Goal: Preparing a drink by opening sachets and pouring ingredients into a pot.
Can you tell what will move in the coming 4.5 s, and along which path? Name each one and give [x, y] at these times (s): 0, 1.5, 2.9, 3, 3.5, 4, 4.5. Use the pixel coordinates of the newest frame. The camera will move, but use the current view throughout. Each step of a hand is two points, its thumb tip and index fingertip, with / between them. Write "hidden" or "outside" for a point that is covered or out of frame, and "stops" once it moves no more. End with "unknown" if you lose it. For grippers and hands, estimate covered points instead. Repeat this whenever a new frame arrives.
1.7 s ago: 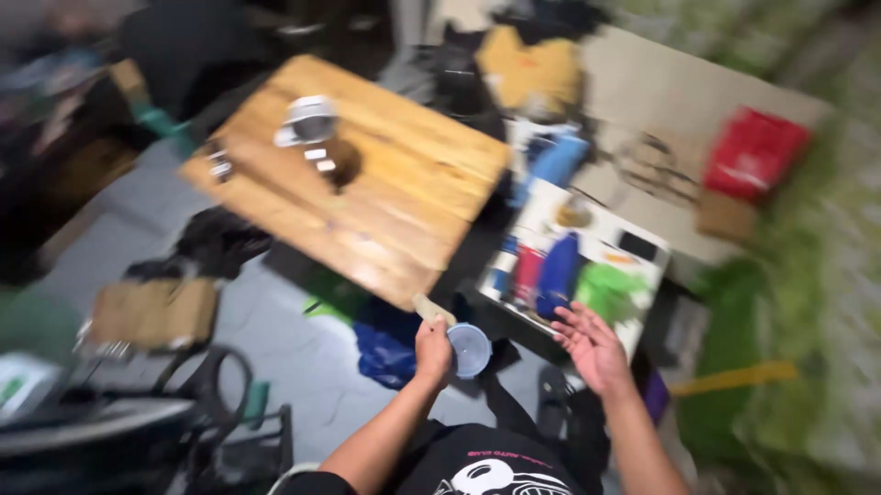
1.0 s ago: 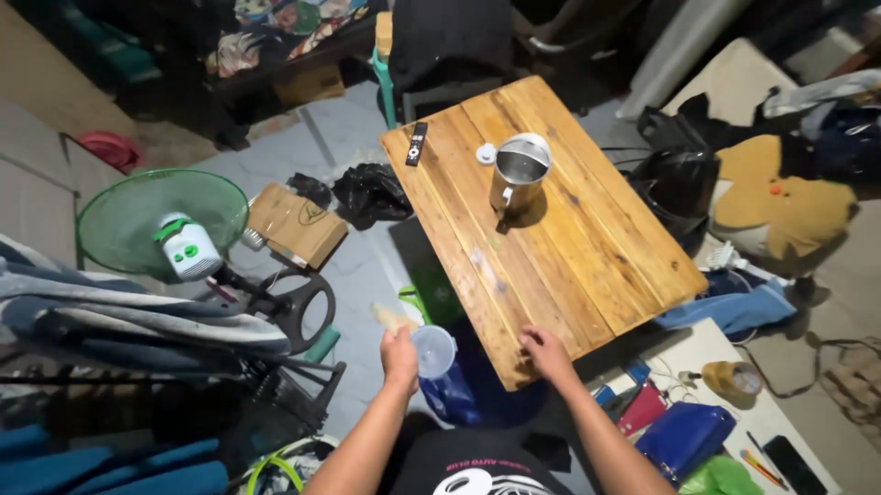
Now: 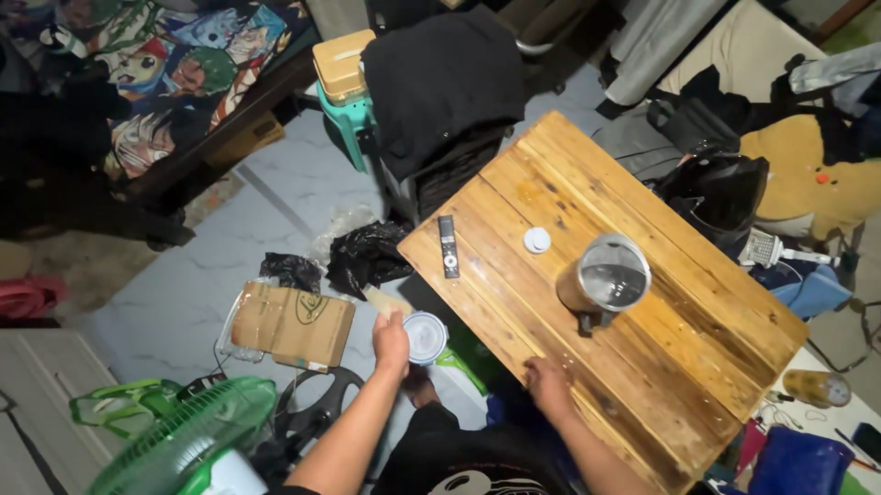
small round bluish plastic container: [424, 337] [378, 294] [313, 123] [313, 108] [341, 16] [331, 0] outside
beige plastic sachet: [384, 302] [331, 274] [274, 90] [275, 74] outside outside outside
black remote control: [449, 246] [448, 230] [407, 68] [423, 43] outside outside outside
left hand: [396, 309]/[403, 309] [341, 275]/[349, 272] [282, 94]/[293, 104] [286, 78]/[300, 85] outside outside outside
right hand: [535, 365]/[533, 363] [430, 239]/[453, 230] [411, 77]/[417, 55] [425, 52]/[435, 28] outside outside outside

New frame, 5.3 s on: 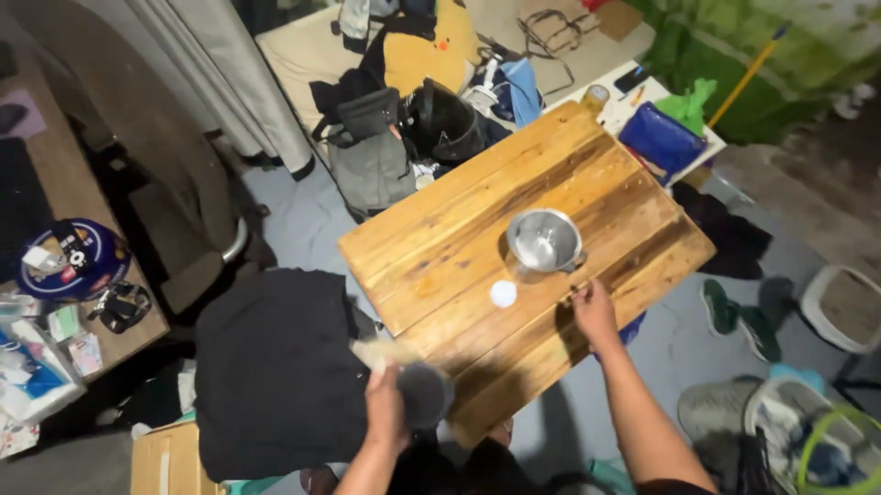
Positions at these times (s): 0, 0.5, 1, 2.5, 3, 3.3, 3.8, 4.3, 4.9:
small round bluish plastic container: [423, 393] [470, 370] [459, 351] [472, 342] [455, 414] outside outside outside outside
beige plastic sachet: [379, 355] [425, 343] [410, 334] [419, 340] [405, 441] outside outside outside outside
small white round lid: [504, 293] [504, 293] [491, 296] [460, 337] [442, 408] outside outside outside outside
stainless steel pot with handle: [542, 245] [542, 245] [542, 245] [543, 239] [525, 261] [469, 316] outside outside outside
left hand: [389, 362]/[398, 351] [438, 347]/[444, 343] [424, 332]/[426, 326] [434, 333]/[445, 330] [416, 428]/[424, 414] outside outside outside outside
right hand: [578, 289]/[588, 277] [505, 310]/[498, 276] [490, 303]/[490, 283] [566, 249]/[564, 262] [559, 264]/[565, 274] [507, 301]/[507, 308] outside outside outside

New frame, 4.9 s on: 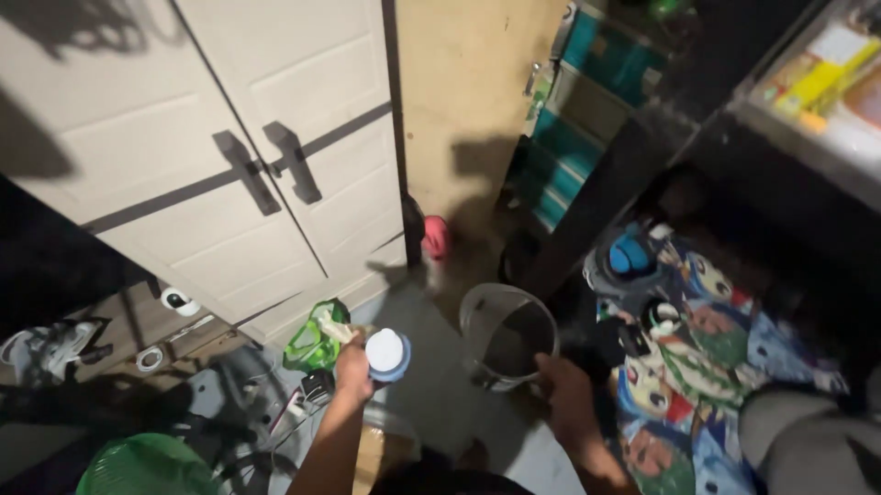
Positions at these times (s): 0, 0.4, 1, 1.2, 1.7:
small round bluish plastic container: [387, 356] [411, 307] [458, 193] [492, 182] [562, 142]
beige plastic sachet: [337, 330] [369, 280] [452, 164] [490, 151] [562, 117]
small white round lid: [384, 349] [410, 301] [459, 191] [494, 179] [563, 140]
stainless steel pot with handle: [508, 337] [504, 243] [535, 157] [576, 127] [647, 87]
left hand: [357, 329]/[366, 327] [386, 283]/[394, 286] [467, 167]/[469, 174] [498, 161]/[499, 170] [566, 115]/[570, 126]
right hand: [549, 358]/[548, 371] [538, 264]/[533, 277] [547, 181]/[540, 186] [580, 151]/[571, 157] [655, 99]/[652, 103]

